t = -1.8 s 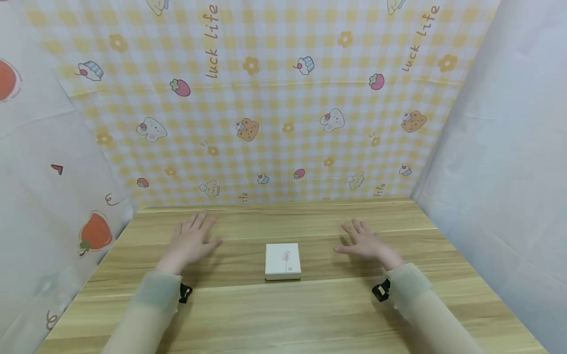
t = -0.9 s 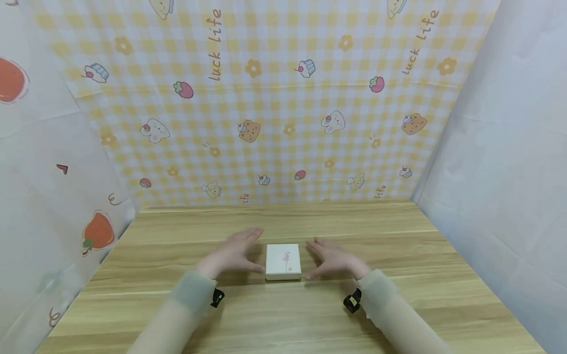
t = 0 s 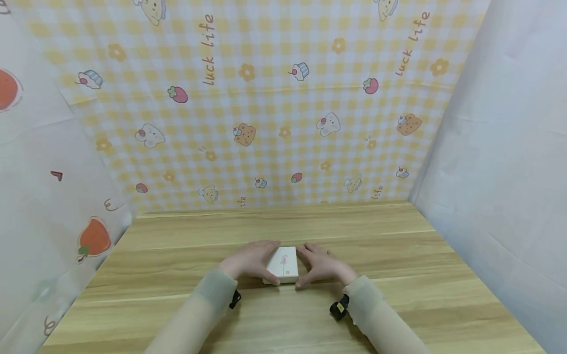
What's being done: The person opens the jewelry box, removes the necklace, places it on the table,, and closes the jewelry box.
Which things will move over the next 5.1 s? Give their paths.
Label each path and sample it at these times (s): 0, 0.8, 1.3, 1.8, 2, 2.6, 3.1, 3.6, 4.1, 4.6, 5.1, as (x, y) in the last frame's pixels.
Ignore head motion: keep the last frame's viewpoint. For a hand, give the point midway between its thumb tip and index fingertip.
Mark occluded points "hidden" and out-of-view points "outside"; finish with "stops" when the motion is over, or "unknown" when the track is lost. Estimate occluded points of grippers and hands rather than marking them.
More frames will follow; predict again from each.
white jewelry box lid: (283, 263) (284, 262) (285, 262) (284, 262) (285, 262) (285, 257) (286, 253) (287, 249) (288, 247) stops
white jewelry box base: (284, 281) (286, 280) (287, 280) (286, 280) (285, 281) (287, 275) (288, 270) (288, 266) (290, 264) stops
left hand: (276, 263) (280, 265) (280, 265) (280, 267) (279, 266) (279, 263) (280, 259) (282, 253) (280, 245) (272, 245) (275, 247)

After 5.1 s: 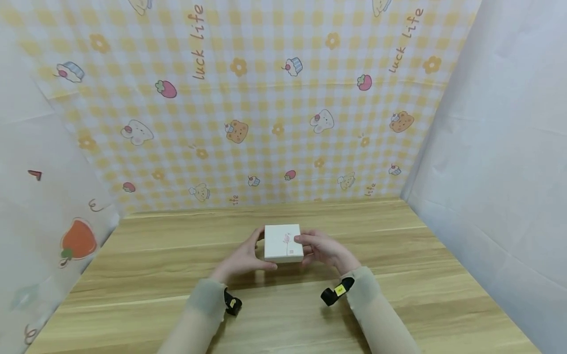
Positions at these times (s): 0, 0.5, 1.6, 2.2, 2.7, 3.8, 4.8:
right hand: (288, 241) (288, 239) (282, 224) (279, 237) stops

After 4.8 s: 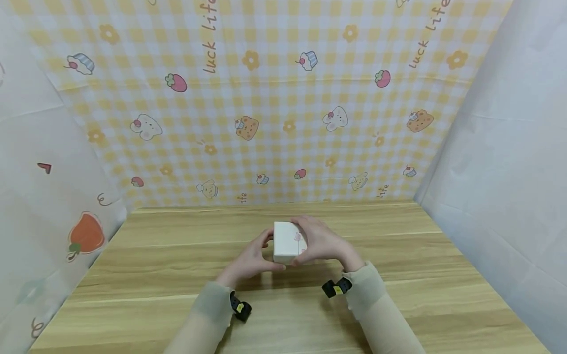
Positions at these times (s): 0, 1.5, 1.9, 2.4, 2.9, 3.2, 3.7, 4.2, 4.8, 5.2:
white jewelry box lid: (291, 240) (293, 237) (300, 231) (312, 231) (328, 234) (336, 239) (342, 248) (341, 255) (340, 260) (339, 261)
white jewelry box base: (287, 261) (287, 259) (284, 249) (286, 242) stops
left hand: (281, 250) (280, 250) (277, 247) (272, 245) (269, 244) stops
right hand: (287, 243) (290, 239) (296, 235) (309, 233) (324, 235) (333, 241) (340, 250) (339, 257) (337, 261) (336, 263)

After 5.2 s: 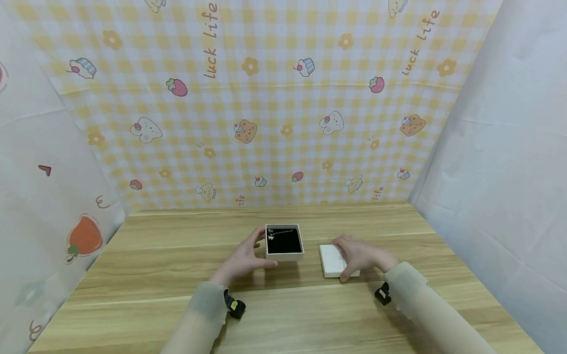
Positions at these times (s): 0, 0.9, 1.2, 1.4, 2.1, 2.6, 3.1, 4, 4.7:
left hand: (270, 247) (270, 247) (271, 247) (271, 247) (271, 242) (268, 240) (266, 240) (268, 234) (264, 234)
right hand: (334, 263) (334, 264) (335, 262) (336, 257) (297, 223) (290, 224) (290, 224) (290, 225) (286, 231)

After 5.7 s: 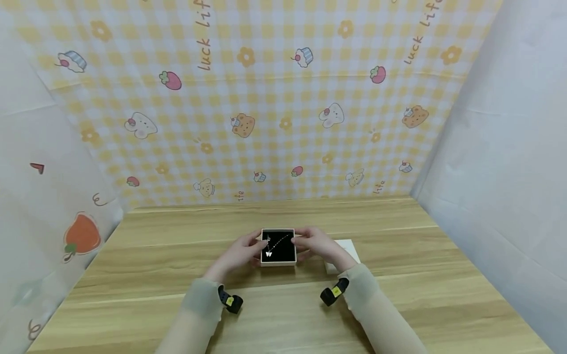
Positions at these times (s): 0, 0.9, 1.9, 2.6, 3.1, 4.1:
white jewelry box base: (278, 247) (278, 255) (277, 260) stops
black foam insert with necklace: (278, 247) (278, 254) (277, 258) stops
left hand: (261, 237) (261, 246) (256, 255) (257, 257) (260, 239) (266, 253)
right hand: (285, 239) (285, 252) (284, 255) (284, 253) (282, 249) (278, 257)

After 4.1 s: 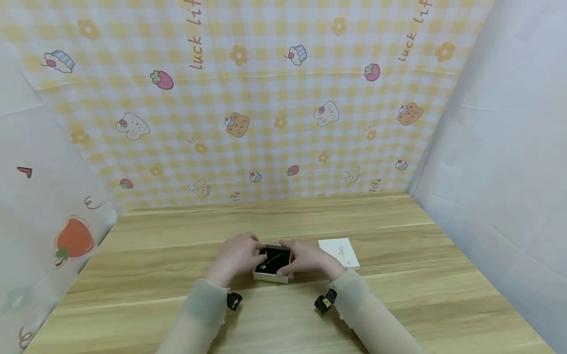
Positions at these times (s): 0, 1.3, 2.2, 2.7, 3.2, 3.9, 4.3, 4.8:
left hand: (262, 254) (260, 262) (259, 254) (258, 249) (257, 244) stops
right hand: (274, 258) (274, 255) (274, 255) (272, 255) (272, 256) (273, 254) (274, 254) (276, 244)

